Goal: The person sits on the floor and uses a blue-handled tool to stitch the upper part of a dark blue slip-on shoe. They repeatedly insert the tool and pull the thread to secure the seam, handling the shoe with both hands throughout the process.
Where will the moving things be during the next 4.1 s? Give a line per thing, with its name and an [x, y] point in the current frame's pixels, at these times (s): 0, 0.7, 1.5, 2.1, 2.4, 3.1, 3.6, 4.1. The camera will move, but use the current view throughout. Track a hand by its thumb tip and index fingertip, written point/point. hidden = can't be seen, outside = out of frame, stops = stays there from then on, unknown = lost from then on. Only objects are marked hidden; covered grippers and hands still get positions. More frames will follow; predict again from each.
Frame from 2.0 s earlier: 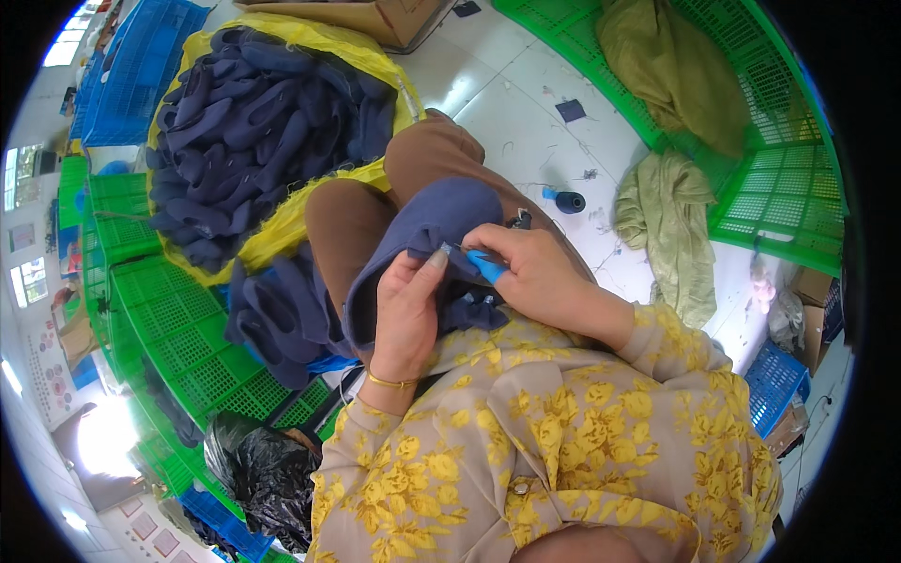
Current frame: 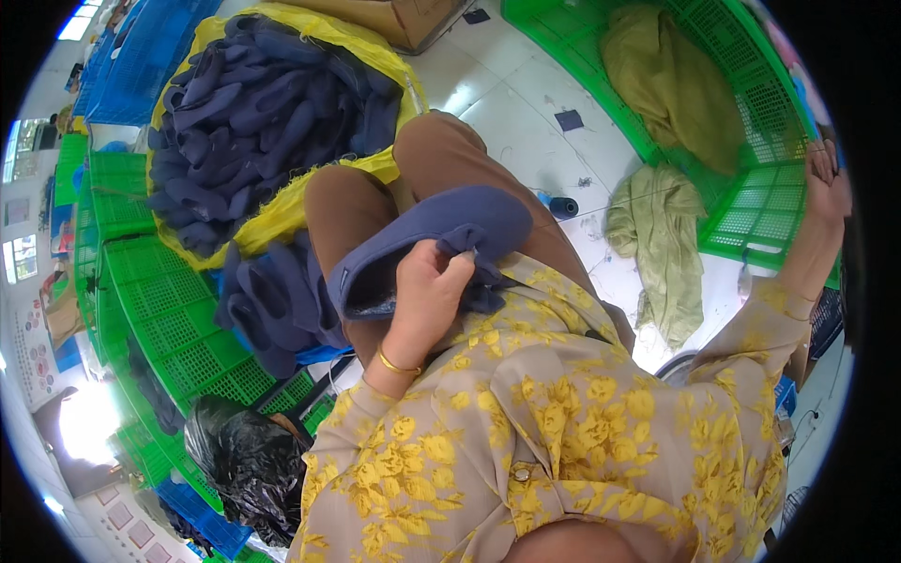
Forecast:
black thread snips: hidden [519, 237] [509, 256] [515, 236] [511, 230] [514, 206] [514, 204] [515, 171]
sewing needle with dark thread: hidden [474, 248] [479, 247] [484, 245] [483, 243] [488, 228] [471, 228] [462, 235]
left hand: [467, 253]/[473, 250] [457, 254]/[469, 247] [471, 254]/[463, 251] [475, 260]/[468, 257] [471, 252]/[469, 252] [470, 236]/[481, 232] [466, 231]/[469, 233] [469, 245]/[472, 231]

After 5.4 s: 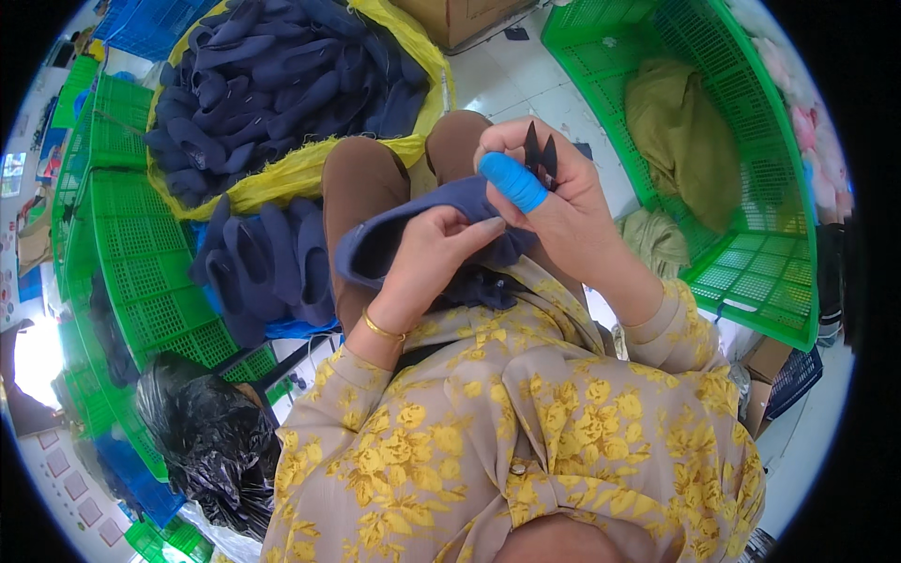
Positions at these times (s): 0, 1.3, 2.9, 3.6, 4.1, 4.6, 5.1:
dark blue slip-on shoe with bow: [432, 225] [403, 202] [413, 225] [417, 223] [421, 224] stops
black thread snips: [541, 162] [496, 261] [459, 254] [454, 261] stops
left hand: [493, 230]/[485, 238] [435, 213]/[419, 220] [404, 302]/[397, 290] [406, 303]/[402, 291] [411, 302]/[407, 291] stops
right hand: [495, 166]/[485, 158] [483, 296]/[448, 262] [459, 283]/[429, 276] [461, 282]/[426, 280] [465, 281]/[429, 282] [459, 281]/[431, 283] [463, 284]/[440, 272]

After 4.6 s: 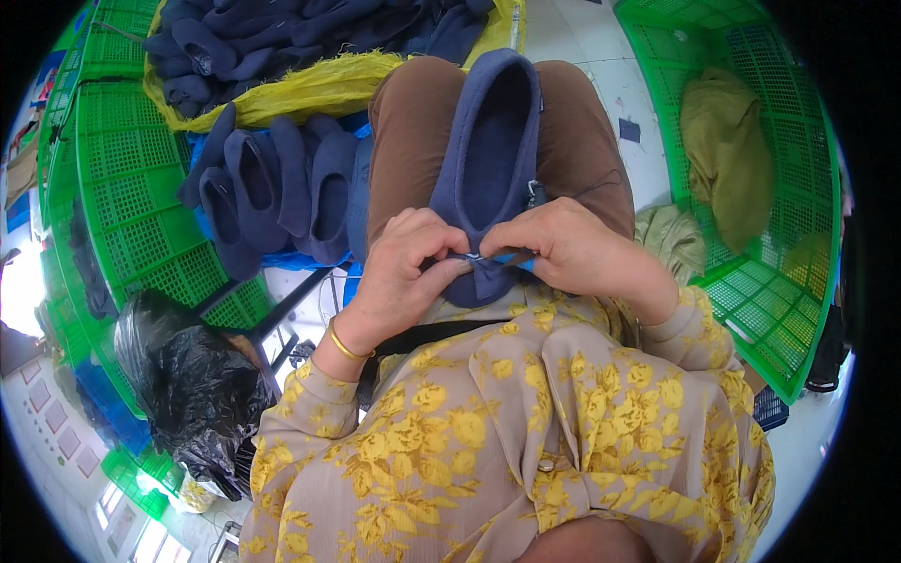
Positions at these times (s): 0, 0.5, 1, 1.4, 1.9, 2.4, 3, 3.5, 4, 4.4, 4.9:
black thread snips: [524, 234] [517, 238] [509, 242] [559, 243] [554, 238] [548, 237] [532, 228] [499, 223] [604, 167] [541, 245] [534, 246]
sewing needle with dark thread: [476, 256] [480, 251] [486, 248] [490, 246] [497, 242] [493, 242] [484, 242] [467, 244] [478, 250] [489, 255] [488, 254]
right hand: [521, 255]/[489, 252] [521, 257]/[501, 241] [510, 277]/[483, 259] [502, 271]/[496, 269] [524, 255]/[512, 242] [521, 258]/[507, 247] [507, 249]/[493, 233] [489, 243]/[469, 225] [568, 163]/[557, 160] [526, 268]/[503, 253] [522, 271]/[512, 265]

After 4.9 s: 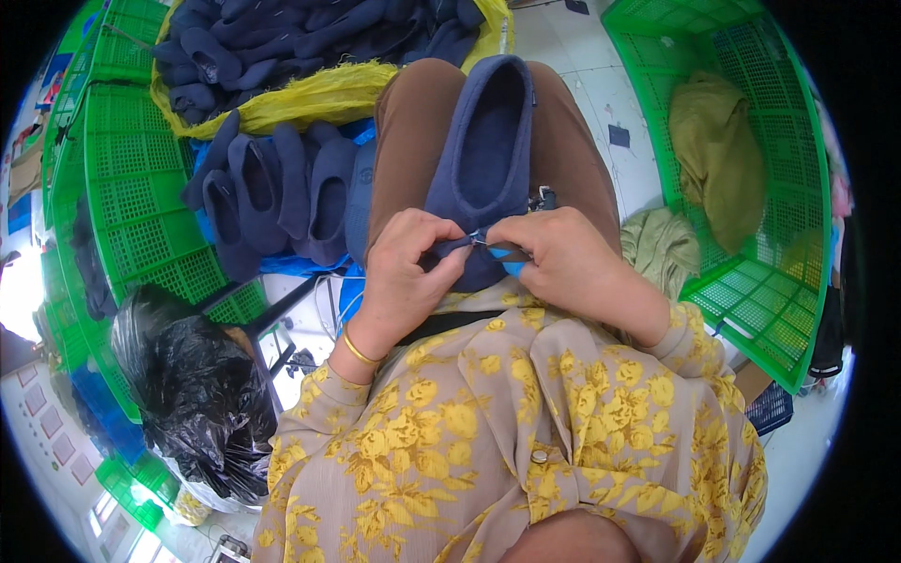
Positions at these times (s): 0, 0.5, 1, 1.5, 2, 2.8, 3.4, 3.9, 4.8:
dark blue slip-on shoe with bow: [483, 173] [481, 170] [482, 169] [483, 169] [484, 163] [484, 165] [448, 217] [435, 228] [463, 206]
black thread snips: [525, 232] [511, 239] [502, 243] [505, 241] [502, 227] [560, 190] [584, 233] [556, 205] [525, 227]
left hand: [458, 251]/[455, 238] [459, 258]/[450, 250] [459, 260]/[453, 251] [463, 260]/[462, 243] [466, 262]/[467, 245] [441, 230]/[450, 217] [488, 242]/[487, 224] [427, 147]/[427, 137] [366, 114]/[374, 122]
right hand: [515, 257]/[505, 251] [506, 262]/[497, 247] [504, 260]/[492, 239] [502, 256]/[492, 229] [482, 251]/[469, 228] [507, 190]/[494, 190] [542, 264]/[542, 236] [520, 210]/[525, 164] [522, 241]/[507, 221]

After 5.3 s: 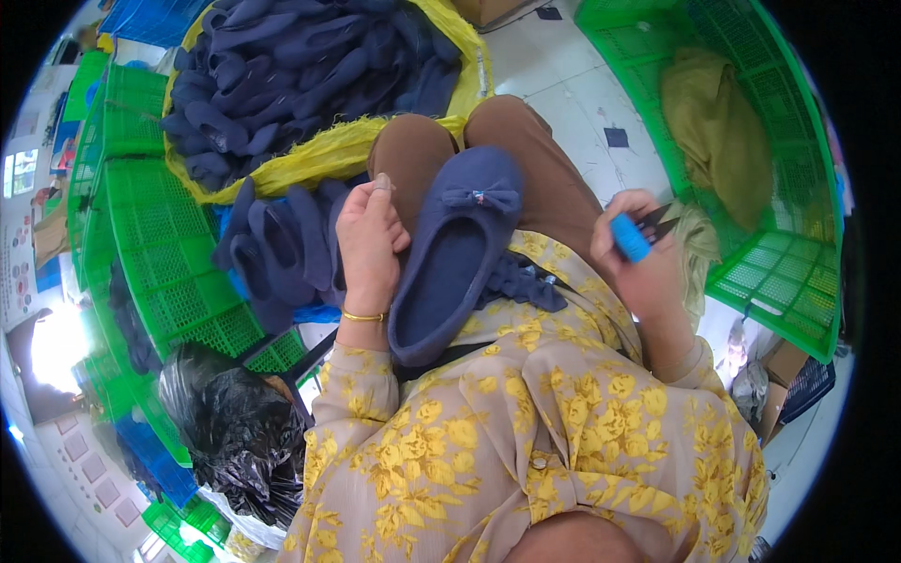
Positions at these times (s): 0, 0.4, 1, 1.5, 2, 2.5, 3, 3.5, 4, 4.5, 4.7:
dark blue slip-on shoe with bow: [453, 251] [453, 251] [465, 253] [474, 252] [476, 241] [482, 239] [493, 248] [491, 244] [487, 246] stops
black thread snips: [652, 228] [634, 234] [624, 247] [727, 254] [576, 219] [557, 220] [589, 242] [630, 227] [565, 223] [549, 217] [545, 210]
left hand: [383, 177]/[390, 189] [352, 166]/[356, 171] [469, 188]/[450, 198] [473, 188]/[465, 194] [477, 179]/[476, 184] [481, 182]/[477, 188] [487, 190]/[484, 194] [490, 201]/[485, 186] [480, 192]/[479, 195] stops
right hand: [621, 216]/[616, 207] [604, 232]/[601, 226] [600, 244]/[595, 243] [725, 237]/[723, 241] [539, 230]/[539, 242] [536, 241]/[544, 233] [556, 243]/[568, 254] [604, 221]/[602, 220] [543, 225]/[534, 223] [531, 225]/[533, 228] [522, 221]/[521, 224]

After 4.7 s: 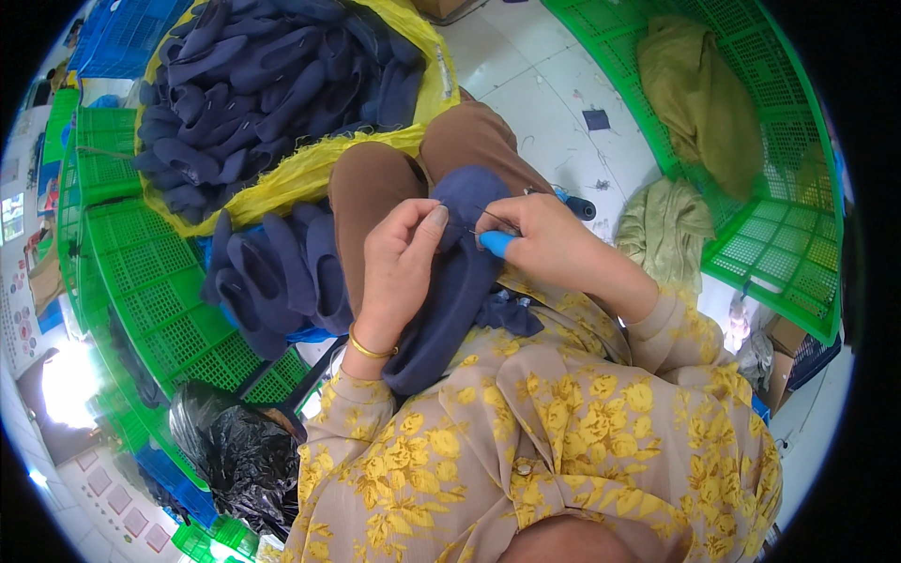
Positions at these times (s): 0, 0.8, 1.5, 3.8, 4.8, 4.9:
black thread snips: [515, 225] [521, 227] [515, 229] hidden [633, 188] [641, 201]
left hand: [443, 216]/[444, 214] [442, 215]/[452, 213] [447, 212]/[459, 220] [483, 235]/[466, 235] [430, 226]/[436, 226] [431, 225]/[434, 227]

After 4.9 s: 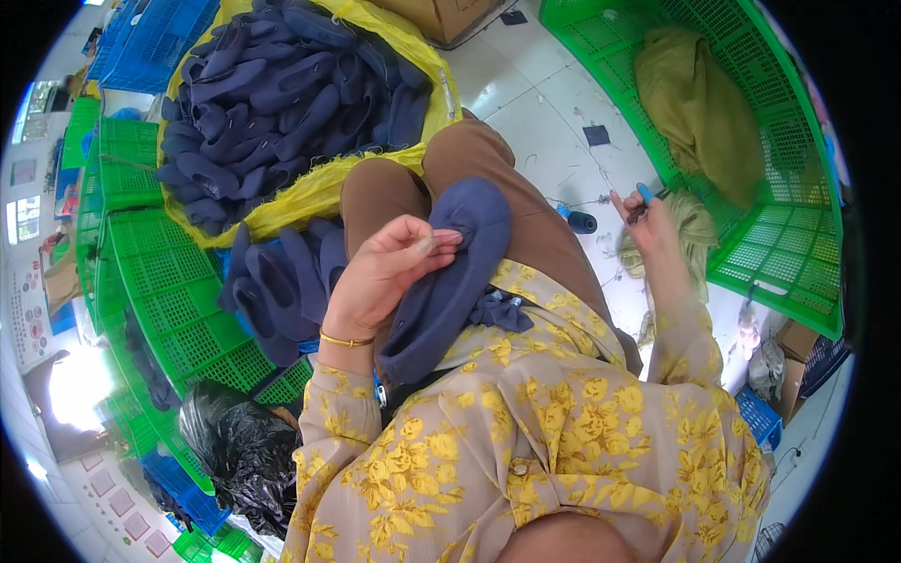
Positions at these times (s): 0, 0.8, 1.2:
black thread snips: [638, 211] [592, 211] [545, 213]
left hand: [427, 233]/[429, 235] [473, 237]/[455, 247] [453, 253]/[458, 255]

